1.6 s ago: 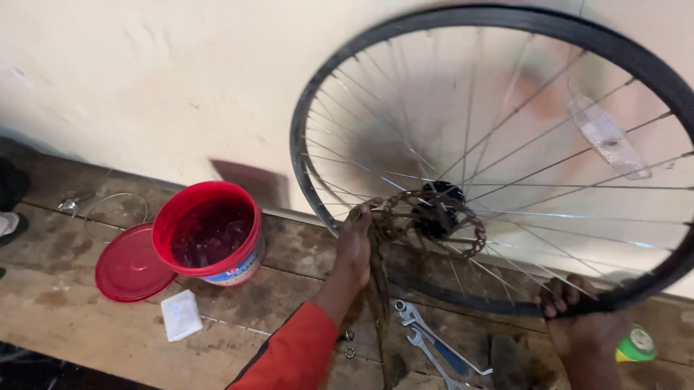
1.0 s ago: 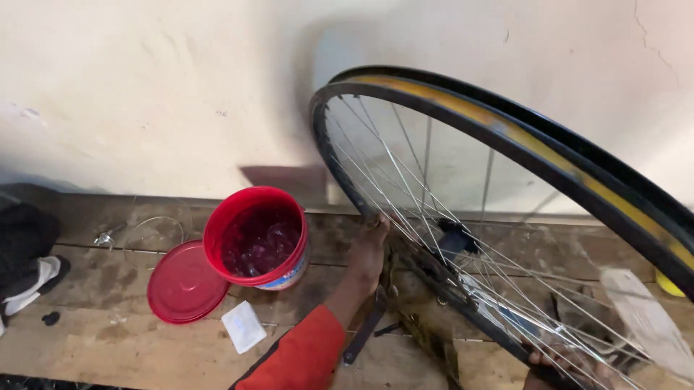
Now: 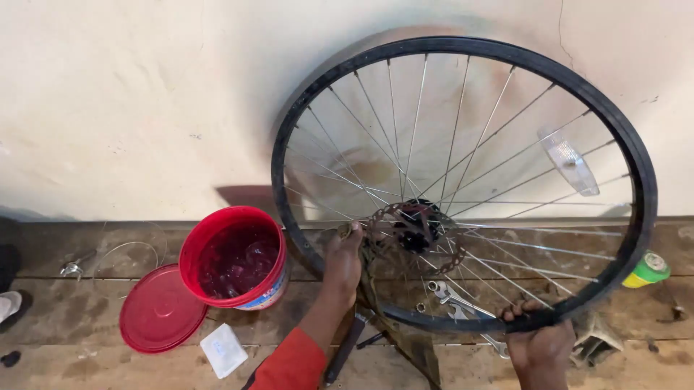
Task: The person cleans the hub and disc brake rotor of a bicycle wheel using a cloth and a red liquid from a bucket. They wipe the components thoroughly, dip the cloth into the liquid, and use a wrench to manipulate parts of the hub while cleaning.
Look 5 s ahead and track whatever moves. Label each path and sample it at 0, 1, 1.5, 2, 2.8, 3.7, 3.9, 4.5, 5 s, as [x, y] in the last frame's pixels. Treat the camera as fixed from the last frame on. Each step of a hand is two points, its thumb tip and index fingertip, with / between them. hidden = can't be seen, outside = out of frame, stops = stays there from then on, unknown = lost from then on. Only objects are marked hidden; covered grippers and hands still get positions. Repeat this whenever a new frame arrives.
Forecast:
dirty olive-green cloth: [393, 309] [420, 348] [419, 334] [407, 315] [436, 320] [467, 339] [471, 321] [435, 318] [419, 344]
left hand: [356, 222]/[368, 230] [365, 282]/[379, 275] [384, 283]/[402, 282] [400, 278]/[412, 288] [433, 293]/[447, 309] [455, 312]/[440, 312] [439, 299]/[436, 305] [401, 279]/[404, 271] [413, 297]/[419, 289]
right hand: [554, 305]/[530, 311] [553, 285]/[536, 272] [536, 304]/[534, 293] [522, 297]/[506, 294] [456, 311]/[448, 315] [512, 313]/[495, 314] [516, 295]/[487, 290] [479, 311]/[475, 297] [600, 246]/[576, 258]

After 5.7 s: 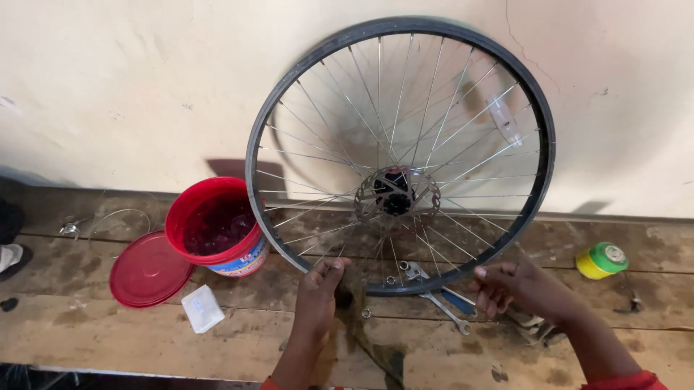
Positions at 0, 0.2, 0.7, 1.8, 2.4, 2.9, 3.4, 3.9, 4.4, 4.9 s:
dirty olive-green cloth: [358, 316] [361, 311] [355, 315] [366, 307] [365, 311] [366, 313] [364, 307] [371, 306] [379, 315] [391, 309]
left hand: [339, 261]/[349, 263] [349, 271]/[356, 271] [340, 269]/[347, 268] [355, 255]/[364, 257] [353, 261]/[362, 262] [353, 265]/[360, 261] [354, 259]/[361, 256] [366, 255]/[374, 262] [373, 271]/[380, 273] [382, 274]/[388, 273]
right hand: [479, 272]/[478, 295] [466, 285]/[458, 308] [614, 181]/[593, 210] [557, 266]/[564, 263] [482, 303]/[498, 318] [483, 300]/[488, 312] [479, 291]/[481, 305] [541, 257]/[499, 268] [565, 196]/[565, 228] [509, 193]/[524, 211]

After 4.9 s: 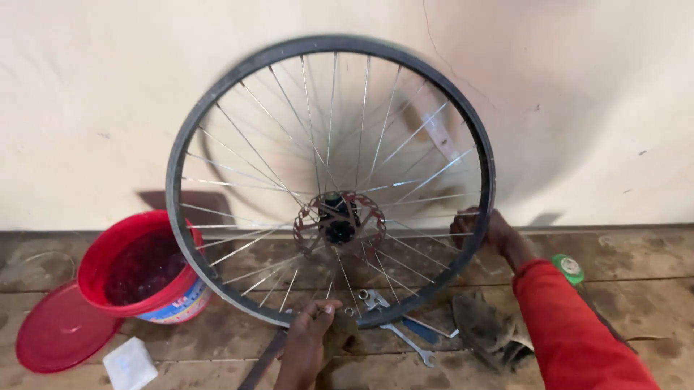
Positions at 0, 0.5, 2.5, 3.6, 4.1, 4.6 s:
dirty olive-green cloth: [340, 341] [348, 335] [326, 339] [393, 332] [335, 345] [322, 328]
left hand: [329, 302]/[337, 301] [337, 296]/[347, 297] [323, 295]/[340, 307] [334, 326]/[340, 308] [339, 353]/[356, 327] [327, 313]/[315, 313]
right hand: [458, 205]/[474, 222] [450, 216]/[464, 234] [390, 349]/[399, 309] [433, 320]/[439, 285] [350, 353]/[346, 341] [516, 341]/[529, 322]

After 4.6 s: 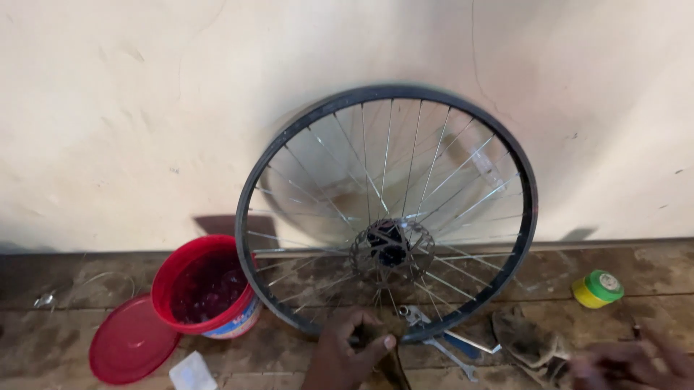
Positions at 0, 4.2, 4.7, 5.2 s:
dirty olive-green cloth: [386, 349] [395, 347] [384, 329] [399, 351]
left hand: [390, 335]/[377, 334] [400, 359]/[400, 344] [381, 306]/[368, 310] [392, 325]/[395, 330]
right hand: [573, 364]/[585, 346] [419, 360]/[425, 348] [407, 347]/[400, 345] [421, 364]/[411, 357]

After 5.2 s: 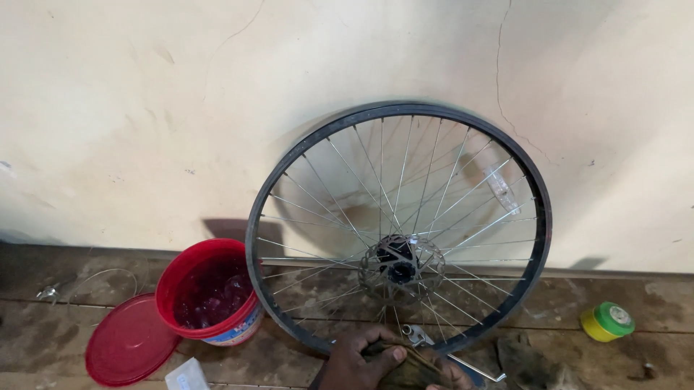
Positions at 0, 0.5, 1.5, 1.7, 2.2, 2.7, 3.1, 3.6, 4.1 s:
black bicycle wheel with disc rotor: [398, 237] [398, 237] [433, 253] [447, 263] [437, 266] [423, 261] [418, 263] [421, 266] [415, 270]
dirty olive-green cloth: [408, 368] [437, 364] [425, 332] [422, 340] [424, 341] [420, 341] [425, 335] [426, 342] [431, 342]
left hand: [404, 341]/[406, 346] [366, 287]/[357, 270] [384, 243]/[399, 244] [393, 255]/[408, 257] [395, 270]/[410, 271] [414, 276]/[415, 285] [417, 284]/[415, 285] [424, 289]/[419, 295] [429, 298]/[425, 306]
right hand: [428, 383]/[418, 376] [442, 365]/[447, 369] [438, 339]/[428, 319] [435, 339]/[431, 332] [440, 364]/[427, 349] [430, 364]/[413, 345] [418, 355]/[409, 344] [441, 368]/[433, 345] [481, 358]/[470, 334]

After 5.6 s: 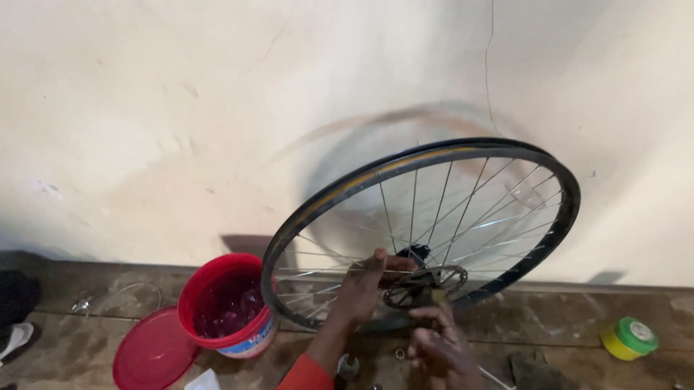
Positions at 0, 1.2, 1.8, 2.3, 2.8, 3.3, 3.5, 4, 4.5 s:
black bicycle wheel with disc rotor: [421, 244] [415, 229] [416, 227] [413, 226] [414, 221] [416, 225] [418, 219] stops
dirty olive-green cloth: [436, 303] [412, 288] [419, 277] [413, 302] [415, 281] [428, 332] [436, 362] outside outside
left hand: [380, 246]/[413, 266] [355, 238]/[396, 250] [361, 234]/[392, 248] [356, 235]/[391, 248] [360, 233]/[392, 243] [366, 235]/[374, 262] [343, 255]/[364, 262] outside/[358, 379] outside
right hand: [424, 331]/[417, 315] [442, 312]/[430, 279] [402, 303]/[403, 295] [430, 308]/[432, 282] [393, 302]/[399, 299] [451, 341]/[447, 325] [462, 355]/[459, 341] [477, 373]/[477, 366] outside/[485, 384]

